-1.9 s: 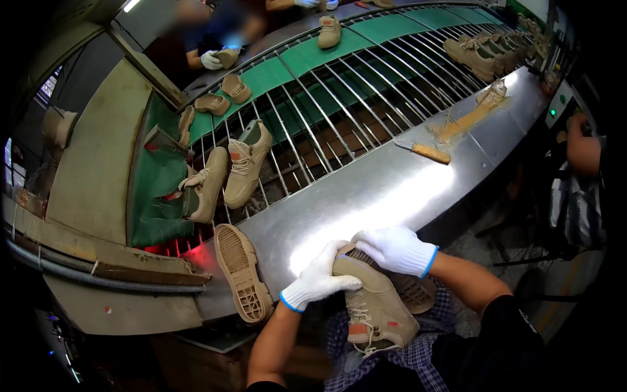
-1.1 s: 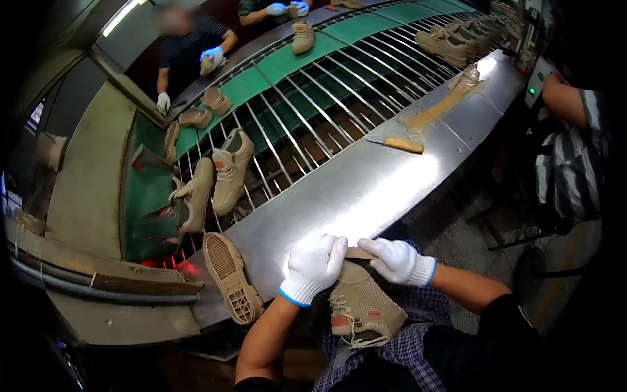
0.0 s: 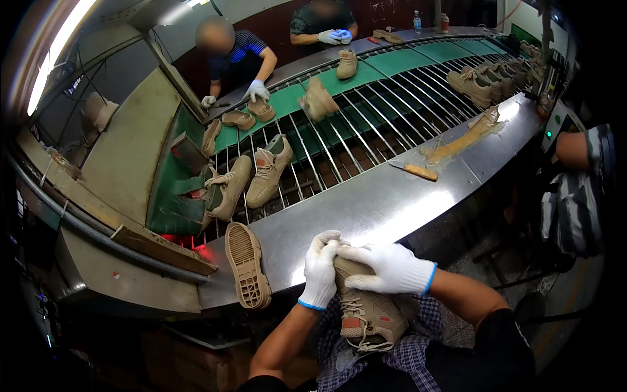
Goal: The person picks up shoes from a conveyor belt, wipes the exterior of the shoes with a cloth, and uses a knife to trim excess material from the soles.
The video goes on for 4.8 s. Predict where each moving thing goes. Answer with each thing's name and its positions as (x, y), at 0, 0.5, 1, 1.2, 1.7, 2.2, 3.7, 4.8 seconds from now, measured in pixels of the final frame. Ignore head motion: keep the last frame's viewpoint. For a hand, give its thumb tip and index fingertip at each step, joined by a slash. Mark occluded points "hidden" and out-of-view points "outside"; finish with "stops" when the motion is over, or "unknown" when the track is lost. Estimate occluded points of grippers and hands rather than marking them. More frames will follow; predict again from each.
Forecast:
beige lace-up sneaker with sole: (366, 304) (369, 278) (376, 299) (401, 306) (382, 284) (386, 286) (371, 266) (341, 206)
wooden-handled knife: (414, 170) (414, 170) (414, 170) (414, 170) (414, 170) (414, 170) (414, 170) (351, 201)
left hand: (333, 243)/(336, 232) (304, 260)/(333, 256) (365, 258)/(376, 266) (401, 265)/(405, 257) (387, 309)/(380, 285) (394, 316)/(375, 296) (319, 225)/(334, 221) (355, 246)/(308, 219)
right hand: (351, 286)/(343, 249) (416, 317)/(388, 235) (407, 303)/(399, 271) (383, 281)/(384, 235) (399, 314)/(393, 290) (394, 318)/(392, 283) (378, 263)/(366, 239) (356, 207)/(361, 193)

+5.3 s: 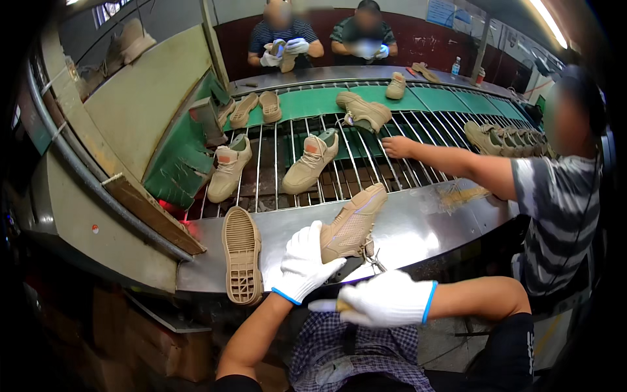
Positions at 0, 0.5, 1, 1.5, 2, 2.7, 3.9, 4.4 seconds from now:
beige lace-up sneaker with sole: (353, 227) (355, 218) (352, 233) (364, 223) (343, 238) (348, 241) (354, 244) (322, 245)
wooden-handled knife: (335, 306) (369, 224) (417, 222) (403, 226) (368, 239) (384, 226) (372, 249) (418, 230)
left hand: (341, 262)/(316, 224) (345, 259)/(330, 210) (335, 270)/(325, 219) (380, 222)/(366, 186) (324, 254)/(312, 227) (369, 242)/(350, 199) (363, 245)/(366, 210) (371, 281)/(386, 256)
right hand: (347, 308)/(358, 292) (367, 231)/(380, 223) (399, 230)/(406, 224) (395, 233)/(402, 224) (368, 249)/(376, 238) (381, 233)/(390, 233) (365, 258)/(374, 255) (416, 237)/(425, 226)

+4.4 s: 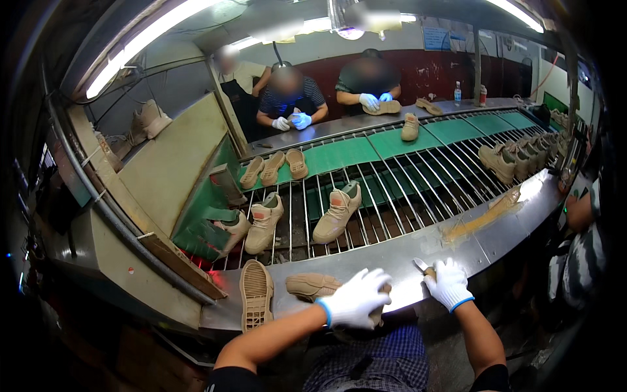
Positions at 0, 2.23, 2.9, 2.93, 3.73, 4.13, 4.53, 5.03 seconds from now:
beige lace-up sneaker with sole: (328, 292) (311, 255) (310, 305) (311, 309) (390, 243) (441, 176) stops
wooden-handled knife: (427, 269) (440, 269) stops
left hand: (375, 322)/(390, 298) (323, 260)/(287, 234) (327, 323)/(307, 284) (329, 326)/(311, 289) (330, 332)/(305, 294) (326, 298)/(323, 282) (347, 287)/(346, 280) (335, 301)/(325, 290)
right hand: (425, 277)/(434, 265) (327, 225)/(326, 217) (332, 321)/(346, 287) (336, 326)/(350, 293) (429, 245)/(409, 244) (410, 246)/(425, 218) (385, 280)/(387, 270) (518, 155)/(532, 137)

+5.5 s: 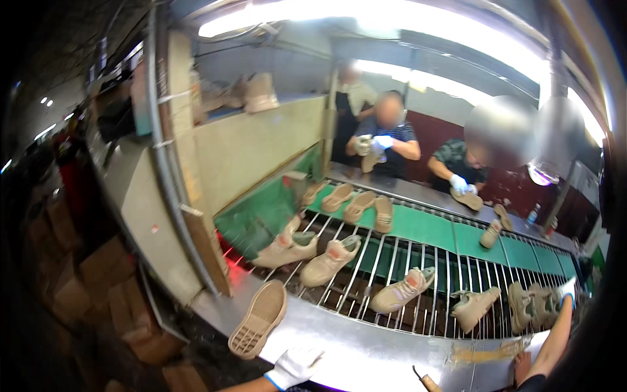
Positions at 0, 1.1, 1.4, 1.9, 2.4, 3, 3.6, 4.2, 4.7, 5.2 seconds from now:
left hand: (319, 363)/(323, 349) (320, 363)/(323, 352) (355, 310)/(353, 306) (359, 301)/(356, 298) (362, 296)/(360, 291) (357, 294)/(356, 290) (353, 291)/(354, 288) stops
right hand: (558, 289)/(570, 282) (308, 322)/(309, 309) (344, 294)/(339, 293) (364, 298)/(359, 296) (364, 293)/(360, 291) (361, 292)/(356, 288) (359, 290)/(353, 286) (356, 290)/(350, 286) stops

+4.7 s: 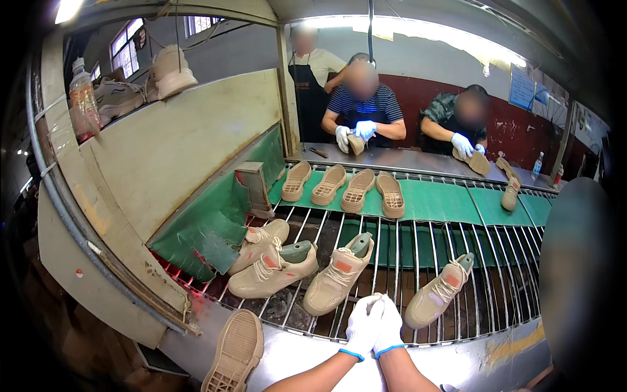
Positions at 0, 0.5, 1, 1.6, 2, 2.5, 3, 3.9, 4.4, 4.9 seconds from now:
beige lace-up sneaker upper: (438, 292) (438, 292) (444, 294) (435, 307) (437, 302) (416, 388) outside outside outside outside
tan rubber sole: (234, 352) (234, 352) (234, 352) (234, 352) (234, 352) (234, 352) (234, 352) outside outside outside
left hand: (380, 302)/(377, 297) (379, 304)/(377, 298) (406, 318)/(398, 307) (417, 323)/(400, 306) (408, 305)/(387, 288) (409, 358)/(405, 338) (273, 311)/(260, 282) (283, 388)/(294, 383) outside unknown
right hand: (384, 298)/(376, 295) (381, 296)/(372, 294) (463, 263)/(474, 245) (467, 264)/(462, 270) (488, 274)/(468, 277) (448, 390)/outside outside outside outside outside

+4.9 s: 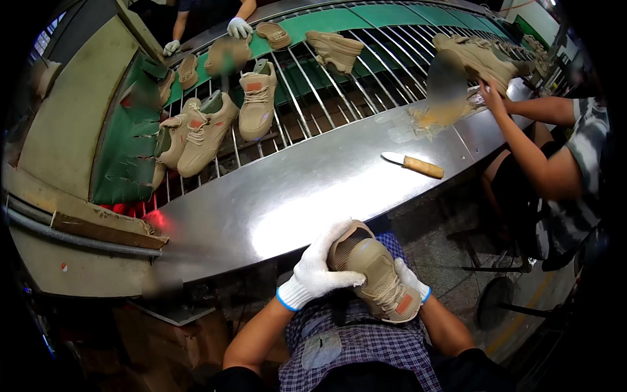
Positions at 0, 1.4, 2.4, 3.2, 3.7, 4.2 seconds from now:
beige lace-up sneaker upper: (380, 280) (354, 276) (375, 283) (366, 288) (348, 287) (361, 287)
tan rubber sole: (348, 245) (338, 313) (361, 233) (362, 242) (343, 252) (350, 255)
left hand: (363, 283)/(346, 219) (352, 253)/(347, 216) (367, 236)/(374, 227) (345, 269)/(354, 226) (351, 309)/(317, 248) (334, 289)/(319, 247)
right hand: (397, 253)/(365, 265) (376, 257)/(368, 239) (388, 252)/(375, 211) (386, 250)/(369, 214) (361, 272)/(334, 207) (378, 247)/(365, 213)

